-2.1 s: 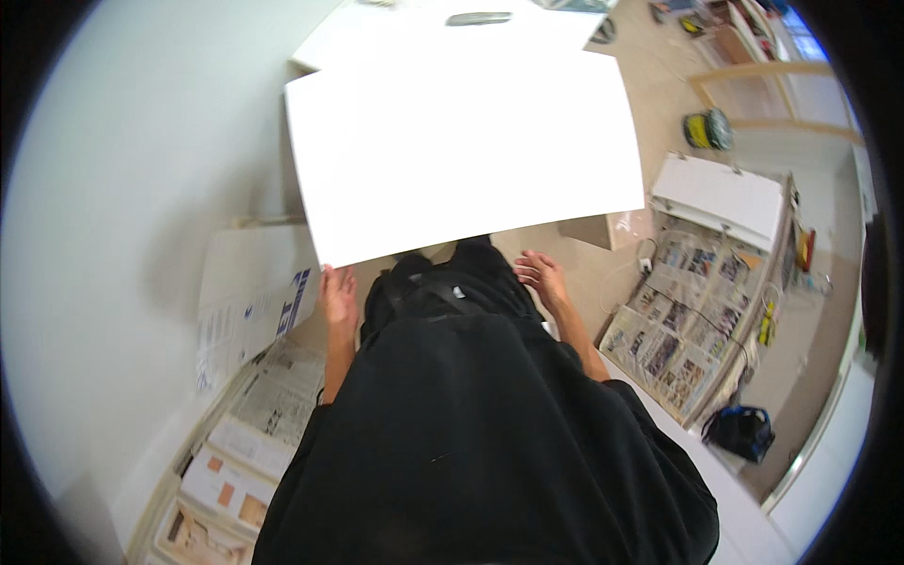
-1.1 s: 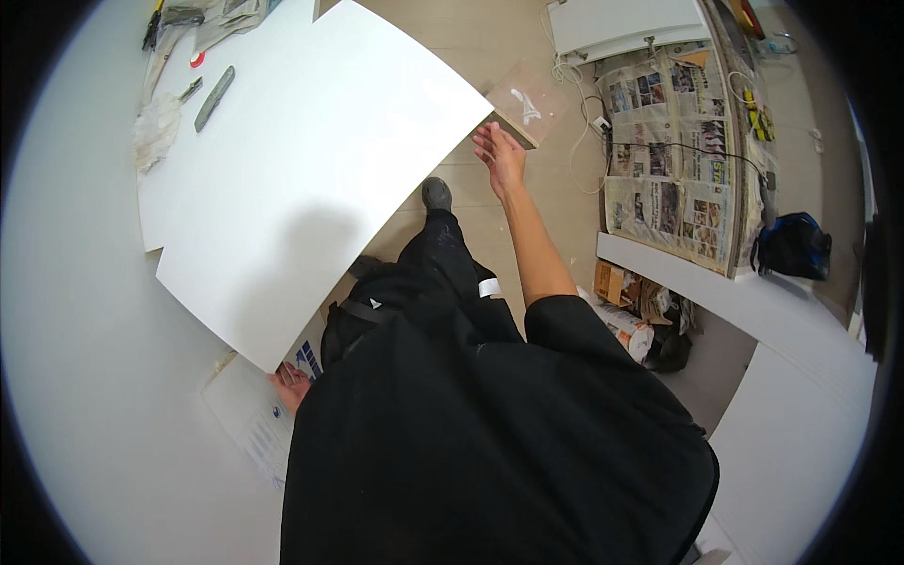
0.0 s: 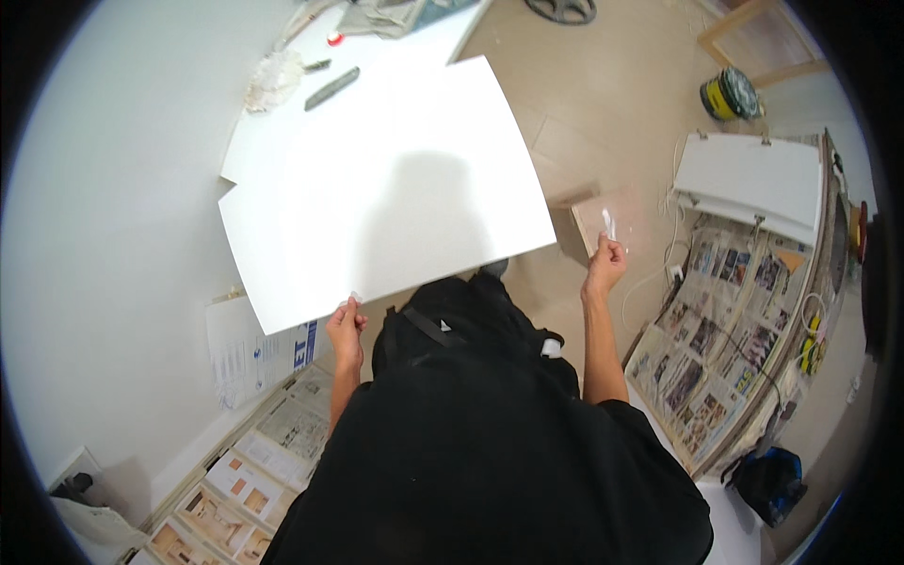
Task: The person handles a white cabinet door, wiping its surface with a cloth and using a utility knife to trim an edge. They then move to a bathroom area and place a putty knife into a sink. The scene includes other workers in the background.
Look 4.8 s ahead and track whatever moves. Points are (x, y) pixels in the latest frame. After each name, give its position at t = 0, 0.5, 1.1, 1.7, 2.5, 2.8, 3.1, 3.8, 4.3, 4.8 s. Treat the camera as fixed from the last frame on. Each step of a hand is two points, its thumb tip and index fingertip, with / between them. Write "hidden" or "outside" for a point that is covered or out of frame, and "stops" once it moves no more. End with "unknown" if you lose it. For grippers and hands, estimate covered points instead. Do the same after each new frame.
putty-covered square metal plate: hidden outside outside outside (525, 261) (518, 333) (516, 343) (646, 354) (755, 367) (807, 326)
small black-handled putty knife: hidden hidden outside outside (598, 333) (605, 365) (620, 327) (647, 368) (731, 369) (811, 378)
left hand: (351, 298)/(360, 305) (380, 173)/(382, 173) (406, 14)/(408, 17) outside (454, 237)/(461, 228) (463, 298)/(473, 292) (462, 303)/(475, 298) (608, 302)/(613, 309) (738, 345)/(737, 336) (800, 308)/(799, 302)
right hand: (599, 232)/(596, 239) (536, 23)/(535, 24) outside outside (595, 335)/(602, 326) (600, 363)/(608, 356) (615, 329)/(623, 321) (648, 364)/(650, 363) (735, 368)/(734, 366) (812, 385)/(815, 375)

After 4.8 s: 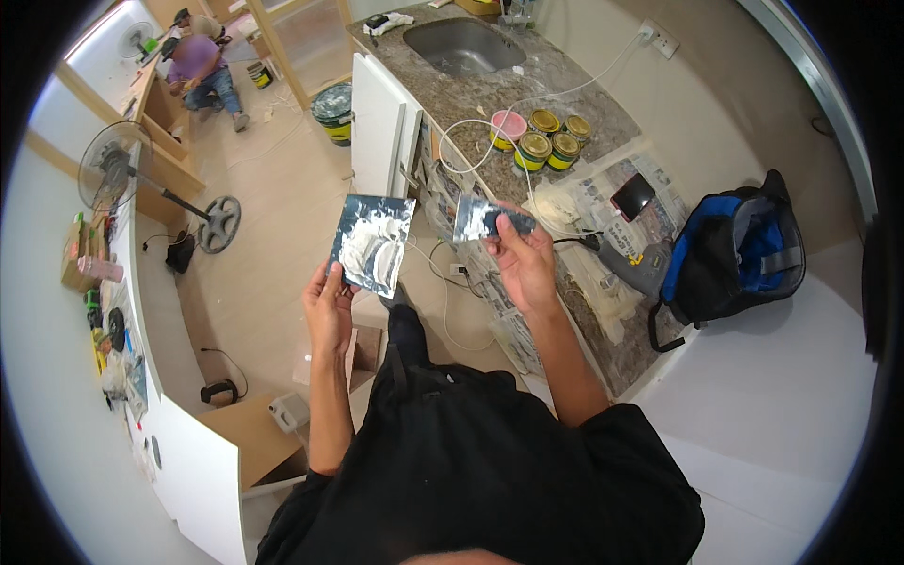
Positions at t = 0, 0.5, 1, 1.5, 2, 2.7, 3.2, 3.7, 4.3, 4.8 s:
putty-covered square metal plate: (371, 244) (346, 117) (331, 80) (337, 75) (338, 86) (249, 148) (208, 117) (201, 75) (210, 57) (232, 35)
small black-handled putty knife: (490, 220) (417, 99) (389, 49) (337, 22) (323, 48) (279, 105) (275, 117) (266, 78) (254, 62) (285, 55)
left hand: (333, 265)/(342, 253) (310, 127)/(322, 126) (292, 91)/(305, 88) (298, 80)/(312, 81) (303, 82)/(316, 88) (242, 163)/(245, 156) (204, 126)/(208, 122) (191, 83)/(200, 80) (203, 60)/(208, 61) (227, 37)/(228, 40)
right hand: (504, 220)/(495, 205) (425, 96)/(426, 88) (387, 41)/(399, 27) (341, 26)/(333, 3) (324, 49)/(313, 36) (280, 103)/(284, 100) (274, 120)/(276, 118) (263, 81)/(269, 80) (249, 65)/(255, 64) (282, 55)/(289, 56)

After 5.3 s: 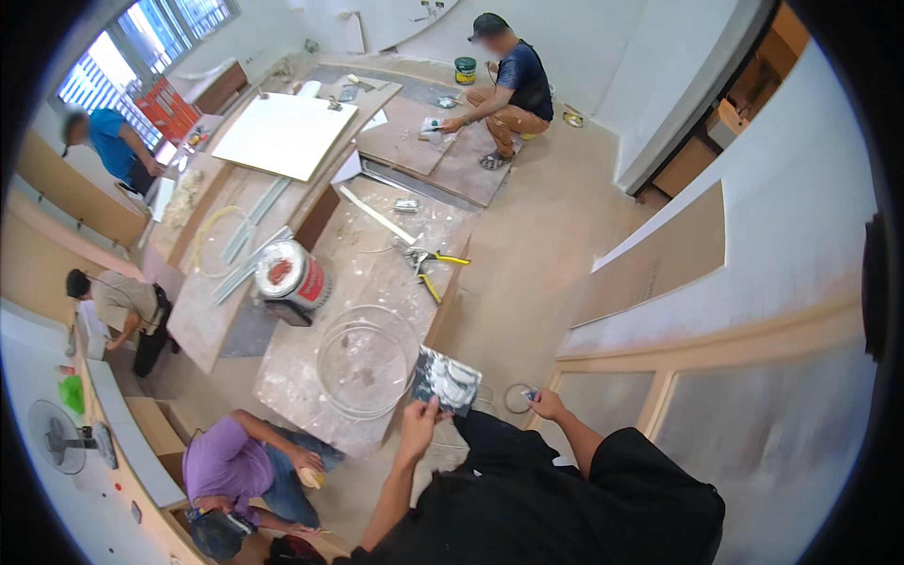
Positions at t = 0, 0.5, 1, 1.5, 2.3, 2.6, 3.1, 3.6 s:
putty-covered square metal plate: (446, 381) (532, 261) (553, 172) (576, 123) (671, 87) (680, 88) (732, 117) (766, 135)
small black-handled putty knife: (531, 397) (596, 335) (625, 240) (630, 178) (695, 100) (701, 108) (743, 140) (773, 154)
left hand: (437, 400)/(446, 410) (520, 270)/(527, 284) (544, 178)/(547, 192) (572, 123)/(575, 131) (664, 86)/(666, 93) (676, 89)/(678, 95) (727, 118)/(727, 124) (649, 110)/(644, 113)
right hand: (527, 404)/(538, 404) (588, 341)/(598, 344) (617, 246)/(624, 250) (628, 180)/(633, 183) (688, 96)/(687, 98) (695, 103)/(695, 106) (737, 133)/(738, 136) (769, 146)/(768, 148)

